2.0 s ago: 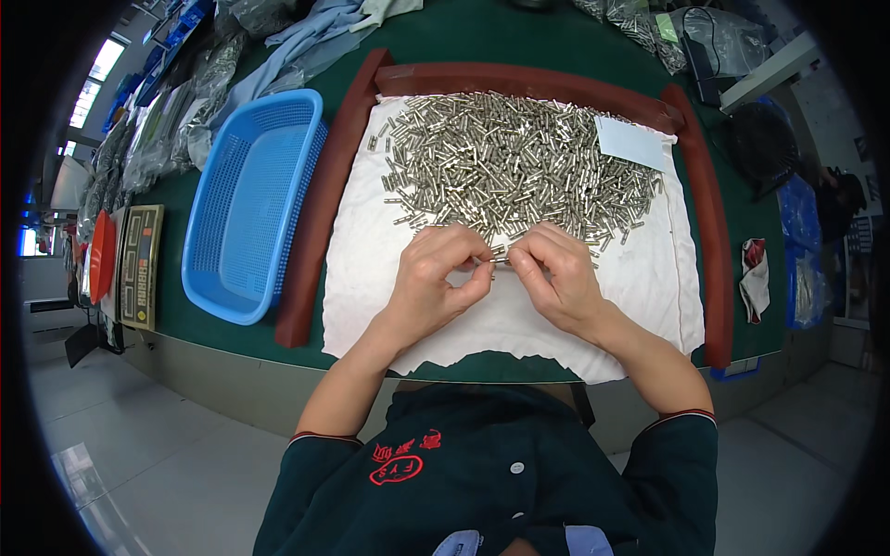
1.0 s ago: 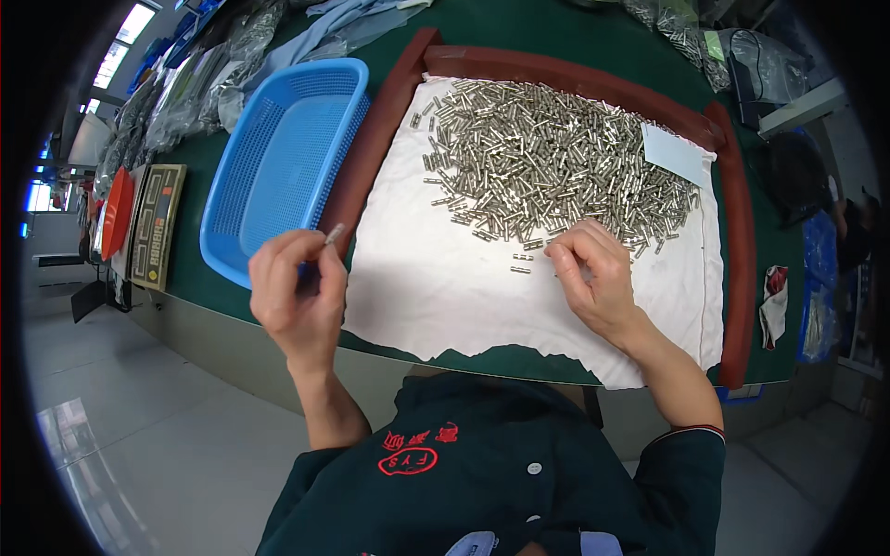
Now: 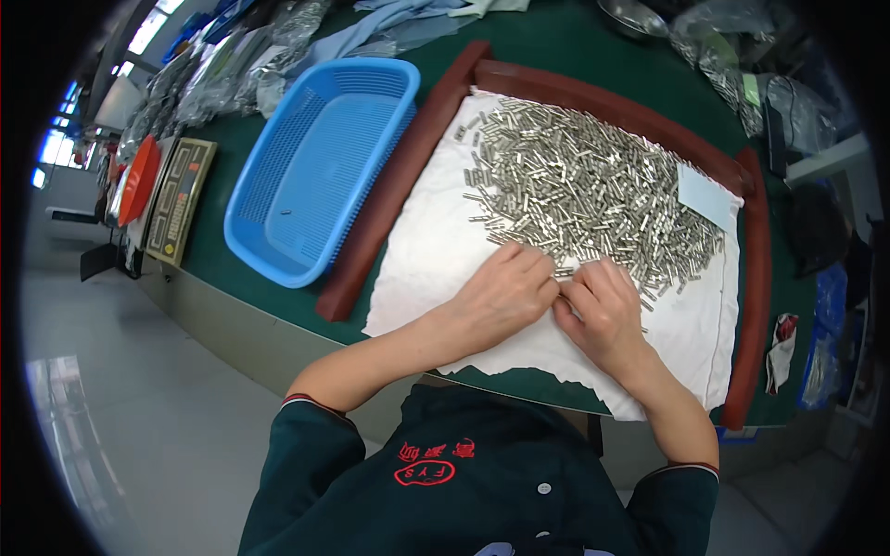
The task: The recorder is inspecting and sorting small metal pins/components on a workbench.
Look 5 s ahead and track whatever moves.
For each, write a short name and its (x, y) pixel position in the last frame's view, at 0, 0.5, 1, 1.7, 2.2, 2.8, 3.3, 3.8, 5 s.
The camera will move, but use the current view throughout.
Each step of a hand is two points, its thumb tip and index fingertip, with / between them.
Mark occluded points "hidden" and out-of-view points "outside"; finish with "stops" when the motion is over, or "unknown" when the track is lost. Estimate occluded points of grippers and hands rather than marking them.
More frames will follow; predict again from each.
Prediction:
small silver metal pin: (562, 279) (574, 274) (587, 268) stops
left hand: (533, 300)/(535, 294) (548, 294)/(545, 288) (575, 282)/(581, 267) (573, 277)/(580, 261) (564, 270)/(574, 257) stops
right hand: (559, 300)/(565, 294) (577, 295)/(581, 290) (589, 273)/(596, 267) (587, 272)/(592, 268) (585, 275)/(592, 274) (585, 278)/(591, 276) (583, 279)/(592, 273) (586, 276)/(593, 274) (588, 276)/(590, 281)

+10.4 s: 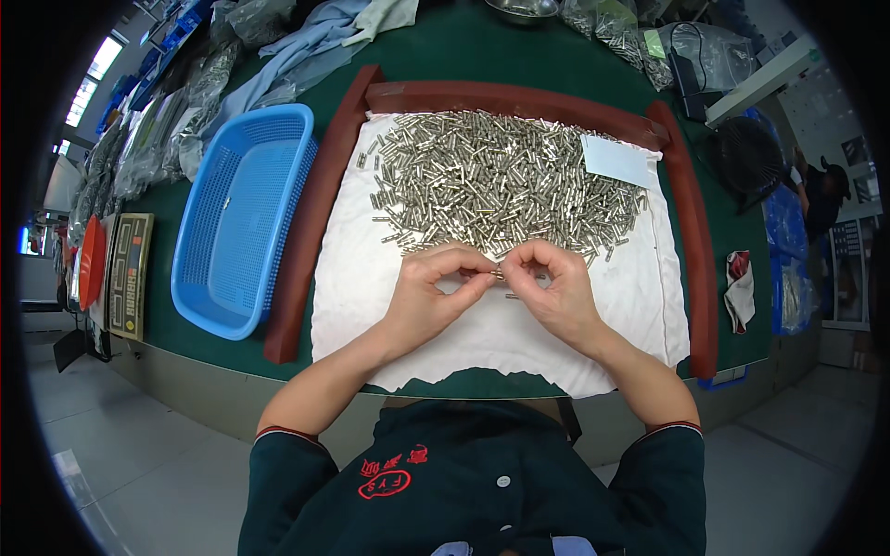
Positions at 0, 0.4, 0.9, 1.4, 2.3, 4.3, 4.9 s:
small silver metal pin: (498, 272) (493, 263) (496, 266) (493, 257) (222, 243) stops
left hand: (482, 280)/(486, 270) (479, 274)/(482, 259) (481, 276)/(482, 261) (474, 266)/(475, 254) (199, 374)/(173, 368) (435, 392)/(430, 380) (409, 415)/(408, 409)
right hand: (500, 271)/(501, 267) (499, 272)/(495, 261) (502, 275)/(498, 265) (505, 270)/(500, 250) (632, 263)/(625, 255) (551, 376)/(550, 370) (534, 396)/(531, 392)

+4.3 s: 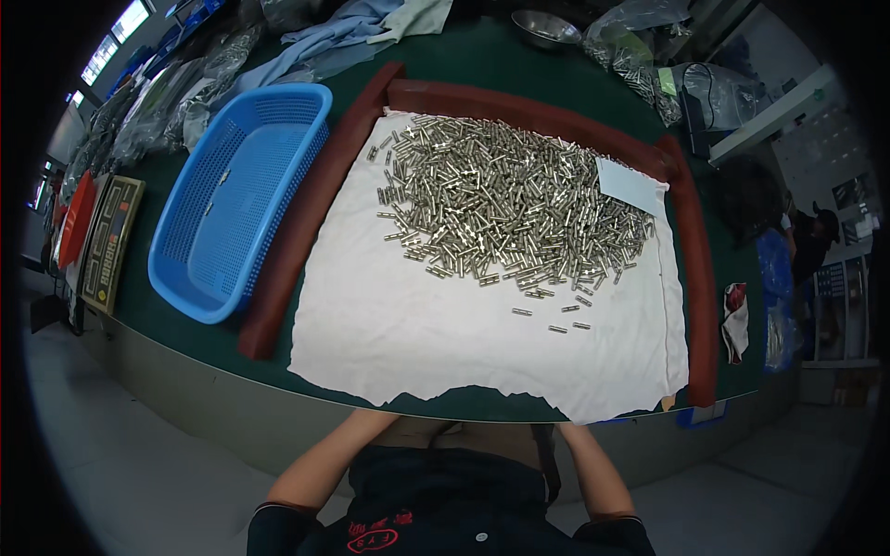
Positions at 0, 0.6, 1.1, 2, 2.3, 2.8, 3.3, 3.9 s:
left hand: (415, 415)/(410, 403) (386, 437)/(386, 431) (373, 397)/(369, 382) (374, 393)/(356, 330) (378, 393)/(356, 331) (373, 394)/(351, 329) (303, 323)/(323, 266) (502, 246)/(514, 235)
right hand: (537, 407)/(536, 401) (519, 427)/(516, 423) (465, 413)/(465, 401) (565, 184)/(562, 167) (558, 175)/(563, 148) (602, 168)/(611, 145) (618, 174)/(624, 154) (644, 192)/(643, 184)

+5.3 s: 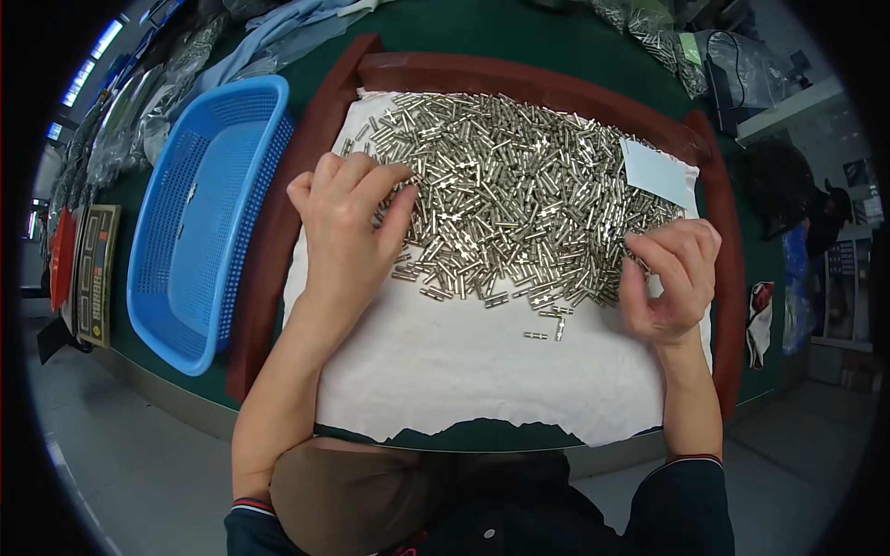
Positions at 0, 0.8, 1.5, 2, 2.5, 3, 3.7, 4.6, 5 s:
small silver metal pin: (496, 300) (494, 299) hidden hidden hidden (537, 282) (529, 286) stops
left hand: (403, 194)/(403, 182) (474, 307)/(474, 299) (498, 312)/(495, 309) (512, 304)/(506, 304) (517, 310)/(512, 305) (517, 300)/(526, 282) (509, 296)/(515, 284) (515, 305)/(524, 283) (513, 302)/(521, 284)
right hand: (627, 261)/(628, 242) (563, 290)/(568, 291) (526, 316)/(522, 306) (540, 309)/(534, 305) (551, 308)/(553, 307) (539, 295)/(548, 288) (541, 301)/(545, 294) (552, 299)/(555, 301) (547, 300)/(553, 303)

